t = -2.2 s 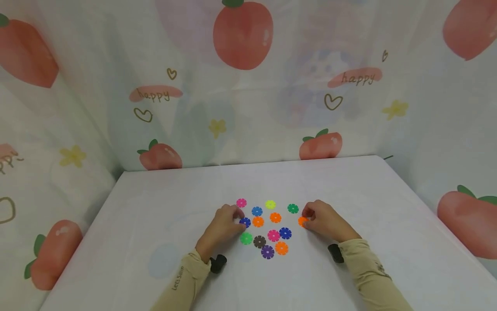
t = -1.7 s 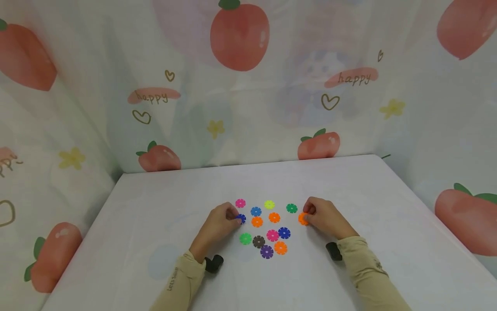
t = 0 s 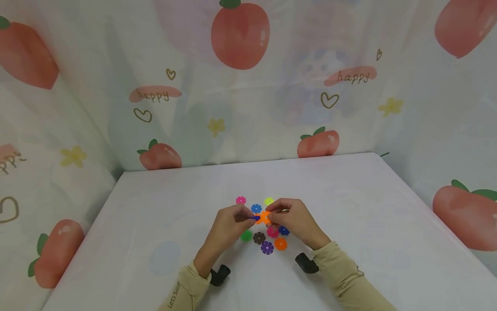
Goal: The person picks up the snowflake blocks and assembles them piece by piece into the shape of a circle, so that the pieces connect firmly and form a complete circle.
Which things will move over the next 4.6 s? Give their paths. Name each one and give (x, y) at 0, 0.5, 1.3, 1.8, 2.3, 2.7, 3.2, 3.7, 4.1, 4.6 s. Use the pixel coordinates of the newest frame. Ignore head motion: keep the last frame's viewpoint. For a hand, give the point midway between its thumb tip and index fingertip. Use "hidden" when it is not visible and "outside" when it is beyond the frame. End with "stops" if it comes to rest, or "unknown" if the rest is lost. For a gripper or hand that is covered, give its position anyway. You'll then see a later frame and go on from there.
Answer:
dark blue snowflake block: (256, 218) (254, 220) (239, 218) (244, 219) (242, 218) (242, 217) (243, 221) (220, 222) (211, 221) (211, 222)
orange snowflake block: (266, 217) (262, 217) (256, 213) (251, 214) (248, 214) (248, 213) (248, 213) (224, 212) (214, 212) (214, 213)
left hand: (263, 220) (261, 220) (249, 220) (252, 222) (251, 220) (251, 220) (246, 210) (231, 210) (222, 209) (222, 210)
right hand: (275, 212) (273, 213) (265, 209) (262, 211) (259, 212) (261, 211) (260, 210) (250, 208) (279, 214) (295, 227)

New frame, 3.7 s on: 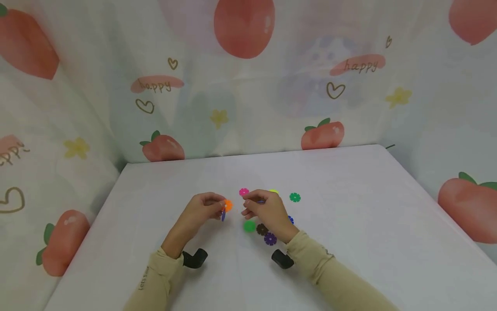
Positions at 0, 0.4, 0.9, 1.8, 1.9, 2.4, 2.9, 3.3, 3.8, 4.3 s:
orange snowflake block: (228, 205) (217, 205) (217, 205) (218, 208) (219, 209) (221, 209) (221, 208) (221, 209) stops
dark blue snowflake block: (291, 220) (291, 220) (291, 220) (271, 211) (265, 210) (238, 204) (226, 204) stops
right hand: (254, 201) (283, 207) (298, 220) (281, 209) (275, 208) (250, 203) (238, 204) (236, 205) (235, 207) (243, 202)

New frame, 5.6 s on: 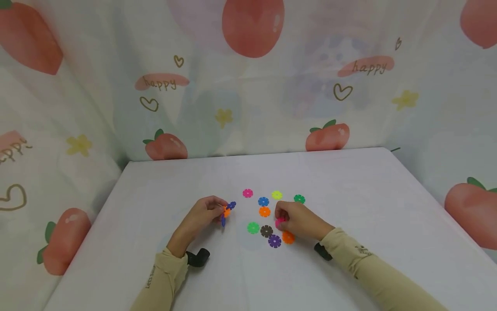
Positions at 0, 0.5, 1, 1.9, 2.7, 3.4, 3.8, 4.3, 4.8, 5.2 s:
dark blue snowflake block: (223, 221) (225, 222) (226, 224) (230, 227) (231, 228) (225, 228) (221, 235) stops
orange snowflake block: (226, 212) (228, 213) (230, 215) (234, 218) (235, 220) (226, 219) (219, 225) (219, 228) stops
dark blue snowflake block: (231, 206) (233, 207) (235, 208) (239, 211) (241, 213) (231, 211) (224, 216) (223, 219) stops
pink snowflake block: (280, 223) (274, 215) (266, 211) (251, 208) (250, 212) (237, 206) (229, 211) stops
left hand: (234, 207) (236, 209) (239, 210) (243, 212) (246, 213) (236, 213) stops
right hand: (286, 223) (282, 210) (274, 207) (259, 203) (258, 207) (249, 202) (241, 207) (262, 197) (290, 199) (289, 206)

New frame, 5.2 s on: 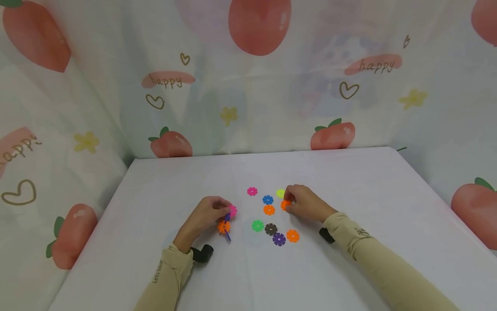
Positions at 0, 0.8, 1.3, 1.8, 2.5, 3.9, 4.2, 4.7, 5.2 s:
dark blue snowflake block: (228, 218) (228, 218) (229, 218) (232, 218) (229, 218) (218, 221) (218, 222) (219, 225) hidden
pink snowflake block: (232, 212) (232, 212) (234, 211) (236, 212) (235, 212) (222, 217) (221, 217) hidden hidden
orange snowflake block: (286, 205) (274, 202) (259, 201) (245, 205) (240, 208) (227, 211) stops
dark green snowflake block: (304, 198) (304, 198) (304, 198) (304, 198) (304, 198) (304, 198) (304, 198) (303, 196) (285, 190)
left hand: (240, 209) (240, 209) (242, 209) (244, 208) (242, 208) (229, 212) (229, 208) (236, 212) (235, 212)
right hand: (294, 205) (283, 198) (267, 198) (256, 204) (250, 210) (301, 188) (311, 188) (312, 196) (294, 187)

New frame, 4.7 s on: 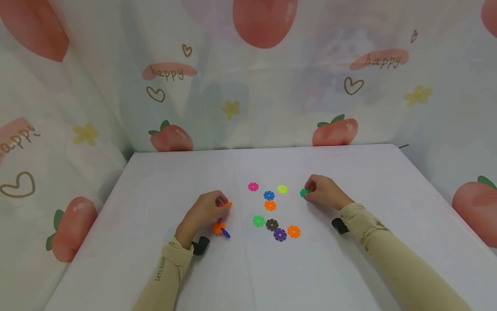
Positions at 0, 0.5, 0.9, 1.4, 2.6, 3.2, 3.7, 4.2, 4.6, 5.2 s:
dark blue snowflake block: (226, 233) (224, 232) (225, 232) (226, 233) (229, 235) (233, 237) (233, 242) (233, 243) (234, 242) (236, 239)
orange snowflake block: (220, 228) (219, 227) (219, 226) (220, 227) (221, 229) (223, 233) (223, 238) stops
dark green snowflake block: (304, 193) (287, 186) (267, 190) (246, 199) (238, 203) (233, 203) stops
right hand: (313, 193) (296, 184) (277, 186) (256, 195) (247, 200) (245, 200) (250, 191) (262, 183) stops

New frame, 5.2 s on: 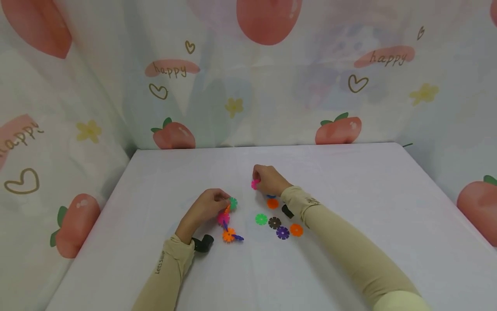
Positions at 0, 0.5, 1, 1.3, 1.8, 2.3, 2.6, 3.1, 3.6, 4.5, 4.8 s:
dark green snowflake block: (232, 204) (232, 204) (232, 203) (232, 203) (232, 207) (230, 208) (230, 209) stops
pink snowflake block: (256, 184) (251, 187) (243, 195) (240, 198) (237, 202) (236, 201) (234, 202) stops
yellow snowflake block: (285, 187) (285, 187) (285, 187) (285, 187) (285, 187) (285, 187) (285, 187) (285, 187) (284, 187) (261, 189) (251, 193)
right hand: (265, 183) (261, 186) (252, 195) (250, 199) (246, 202) (248, 198) (261, 190) (288, 180) (294, 186) (271, 187) (261, 190)

